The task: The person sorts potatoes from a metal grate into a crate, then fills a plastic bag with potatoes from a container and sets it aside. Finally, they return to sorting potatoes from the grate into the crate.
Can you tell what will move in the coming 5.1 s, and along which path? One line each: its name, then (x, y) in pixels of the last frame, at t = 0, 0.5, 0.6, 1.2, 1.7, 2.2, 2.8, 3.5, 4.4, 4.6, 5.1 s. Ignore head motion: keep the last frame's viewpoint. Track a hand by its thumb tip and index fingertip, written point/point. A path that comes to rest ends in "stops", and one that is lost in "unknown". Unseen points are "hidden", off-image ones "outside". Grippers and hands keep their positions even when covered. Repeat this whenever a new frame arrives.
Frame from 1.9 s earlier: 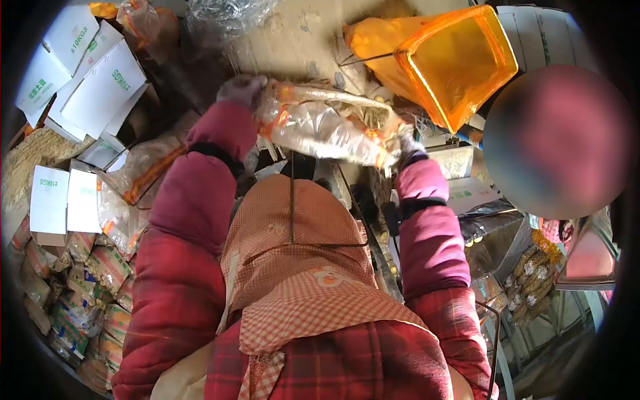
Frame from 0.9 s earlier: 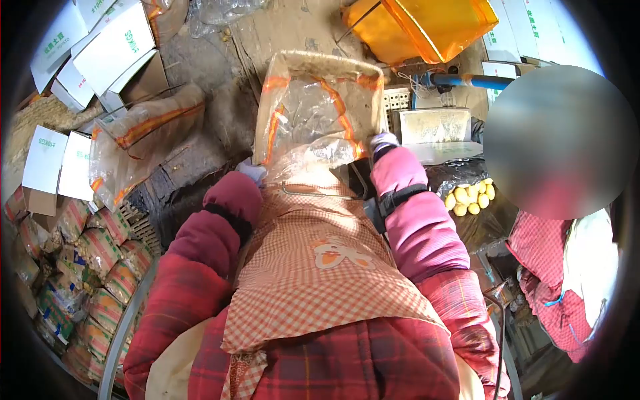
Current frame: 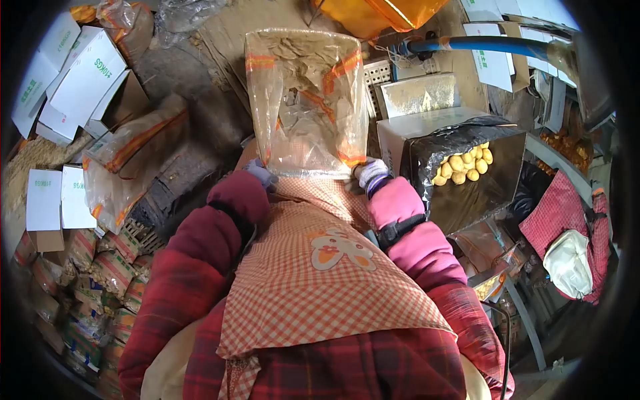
clear orange-striped plastic bag on wire stand: (306, 102) (306, 92) (305, 94) (302, 98) (304, 104) (308, 99) (311, 112) (311, 113) (312, 90) (312, 90) (305, 79)
left hand: (278, 177)/(274, 170) (275, 141)/(273, 125) (278, 138)/(275, 123) (269, 131)/(271, 122) (277, 137)/(274, 124) (268, 161)/(269, 154) (280, 145)/(290, 142) (264, 133)/(275, 129) (245, 122)/(243, 116) (317, 168)/(316, 148) (298, 152)/(295, 141)
right hand: (349, 165)/(347, 161) (359, 153)/(358, 142) (354, 154)/(352, 143) (347, 135)/(320, 136) (345, 153)/(336, 142) (358, 143)/(345, 131) (350, 163)/(349, 147) (348, 134)/(344, 132) (382, 145)/(369, 147) (428, 209)/(414, 199) (423, 310)/(427, 316)

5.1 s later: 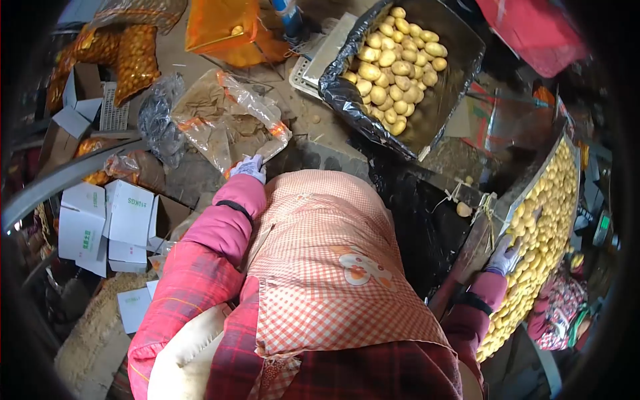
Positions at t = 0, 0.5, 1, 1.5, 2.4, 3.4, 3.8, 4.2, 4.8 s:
clear orange-striped plastic bag on wire stand: (230, 122) (234, 122) (234, 124) (209, 117) (186, 133) (188, 164) (178, 174) (186, 131) (222, 125)
left hand: (263, 168)/(259, 163) (264, 162)/(257, 151) (258, 160)/(248, 160) (218, 143)/(211, 143) (213, 158)/(209, 154) (129, 222)/(123, 219) (109, 242)/(105, 238) (175, 156)/(169, 149) (277, 120)/(268, 127)
right hand: (507, 234)/(519, 239) (509, 236)/(522, 236) (510, 241)/(522, 240) (492, 230)/(511, 223) (491, 233)/(513, 223) (329, 141)/(338, 136) (330, 132)/(333, 129) (304, 176)/(309, 175) (352, 181)/(353, 169)

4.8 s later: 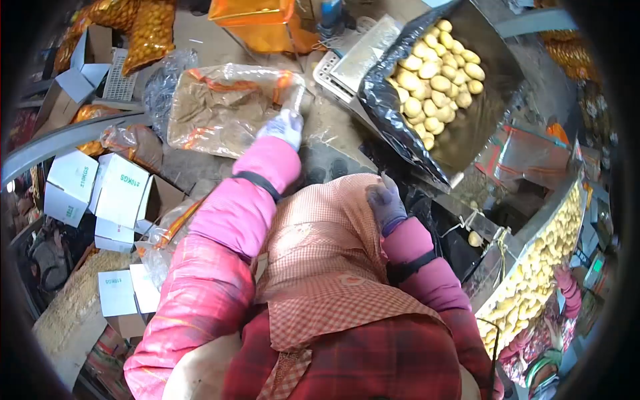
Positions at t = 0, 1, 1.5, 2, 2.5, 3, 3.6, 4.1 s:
clear orange-striped plastic bag on wire stand: (235, 110) (231, 77) stops
left hand: (301, 115)/(288, 120) (486, 157)/(491, 169) (445, 123)/(440, 111) (486, 168)/(480, 174) (539, 273)/(531, 270) (536, 298)/(528, 292) (541, 280)/(531, 286) (541, 270)/(529, 287)
right hand: (369, 194)/(373, 182) (522, 296)/(520, 276) (512, 314)/(514, 307) (494, 294)/(497, 295) (511, 317)/(511, 312) (519, 300)/(518, 297) (512, 318)/(516, 313) (515, 306)/(523, 304)

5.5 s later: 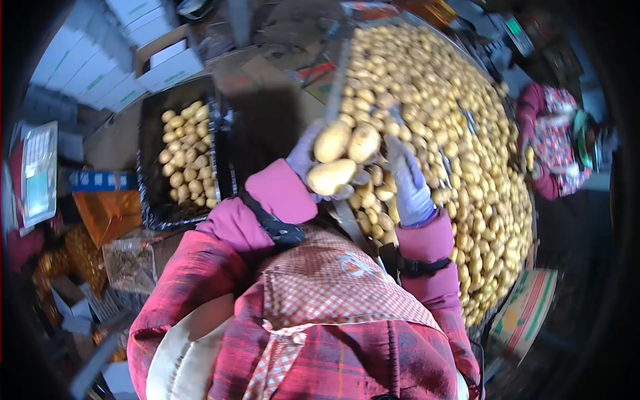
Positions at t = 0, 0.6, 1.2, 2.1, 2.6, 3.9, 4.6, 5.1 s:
handful of three smooth oval potatoes: (343, 155) (127, 250) hidden hidden hidden hidden hidden hidden
handful of potatoes with a knobbly one: hidden hidden hidden (401, 180) (365, 164) (381, 179) (390, 182) (390, 185)
left hand: (318, 124)/(358, 140) (112, 246)/(121, 234) (180, 144)/(203, 149) (354, 159)/(359, 167) (365, 150)/(376, 161) (378, 159)/(389, 162) (384, 154)/(402, 159) (389, 159)/(402, 170)
right hand: (396, 162)/(392, 138) (286, 161)/(282, 152) (443, 225)/(446, 226) (424, 172)/(428, 171) (388, 188)/(393, 170) (449, 180)/(465, 162) (459, 178)/(432, 173) (470, 185)/(470, 182)

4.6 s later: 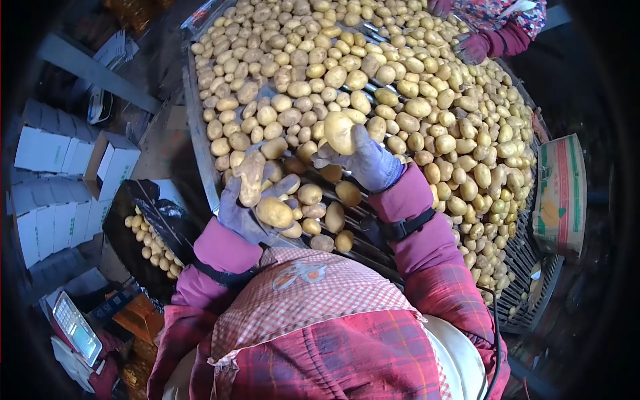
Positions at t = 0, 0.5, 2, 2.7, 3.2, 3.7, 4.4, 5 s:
handful of potatoes with a knobbly one: (262, 195) (272, 193) (268, 191) (273, 195) (274, 201) (279, 205) (283, 203) (278, 211)
left hand: (231, 179)/(262, 160) (242, 177)/(279, 166) (263, 190)/(290, 169) (291, 207)/(299, 182) (293, 228)/(303, 198) (272, 206)/(301, 190) (251, 185)/(287, 187) (252, 187)/(295, 190)
right hand: (351, 127)/(322, 139) (391, 113)/(395, 107) (290, 207)/(275, 171) (396, 81)/(406, 65) (373, 180)/(391, 144) (426, 166)/(426, 151) (380, 212)/(394, 197) (450, 148)/(468, 147)

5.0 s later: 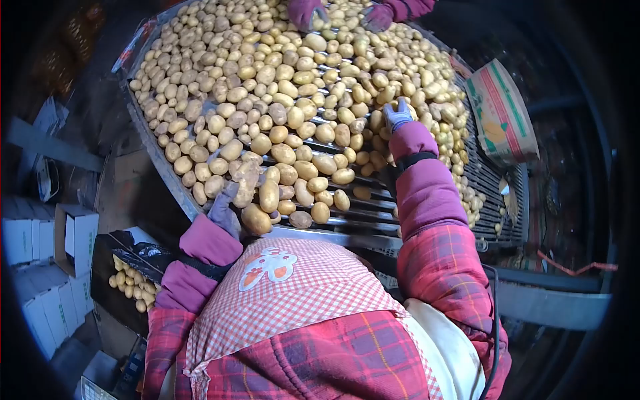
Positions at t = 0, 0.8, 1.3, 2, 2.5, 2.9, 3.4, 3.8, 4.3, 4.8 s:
handful of potatoes with a knobbly one: (256, 196) (259, 193) (256, 194) (254, 193) (238, 197) (225, 212) (164, 290) (186, 341) outside hidden
pair of large oblong potatoes: hidden hidden hidden (350, 110) (329, 134) (287, 134) (159, 255) (176, 313) (192, 327) (179, 360)
left hand: (229, 178)/(266, 172) (247, 175)/(270, 173) (232, 181)/(260, 175) (222, 176)/(254, 170) (207, 189)/(237, 174) (193, 205)/(226, 188) (141, 295)/(155, 268) (172, 351)/(174, 329) outside (174, 369)/(167, 349)
right hand: (381, 104)/(397, 99) (341, 122)/(355, 117) (410, 113)/(425, 108) (341, 118)/(349, 109) (327, 144)/(336, 123) (305, 106)/(272, 121) (148, 234)/(148, 244) (152, 301)/(168, 308) (173, 324)/(184, 324) (177, 363)/(173, 355)

